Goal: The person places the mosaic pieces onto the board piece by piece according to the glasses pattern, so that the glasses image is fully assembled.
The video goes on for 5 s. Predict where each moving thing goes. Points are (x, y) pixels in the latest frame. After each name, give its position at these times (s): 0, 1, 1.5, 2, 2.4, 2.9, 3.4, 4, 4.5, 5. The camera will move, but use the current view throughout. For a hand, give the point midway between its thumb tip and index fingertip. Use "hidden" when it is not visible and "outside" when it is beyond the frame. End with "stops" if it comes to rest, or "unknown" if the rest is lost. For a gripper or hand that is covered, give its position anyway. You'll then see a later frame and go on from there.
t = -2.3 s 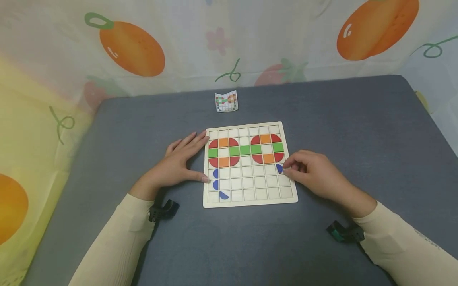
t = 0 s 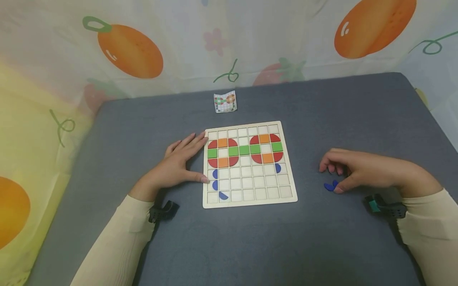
blue semicircle mosaic piece: (329, 188) (313, 165) (304, 167) (290, 175) (287, 180) (284, 179) (281, 180) stops
right hand: (322, 182) (307, 168) (301, 168) (288, 174) (280, 174) (283, 179) (282, 185) (288, 171) (308, 157) (327, 171)

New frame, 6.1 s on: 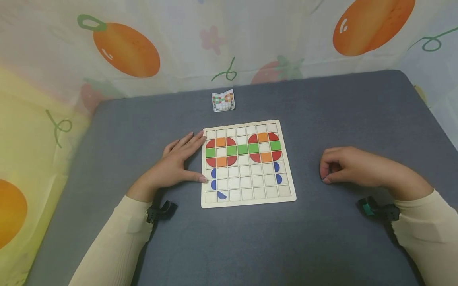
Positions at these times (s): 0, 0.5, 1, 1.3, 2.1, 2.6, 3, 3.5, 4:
blue semicircle mosaic piece: hidden hidden (326, 178) (323, 177) (306, 169) (282, 182) (272, 193) stops
right hand: (318, 179) (318, 179) (321, 179) (318, 178) (298, 173) (277, 182) (266, 193) stops

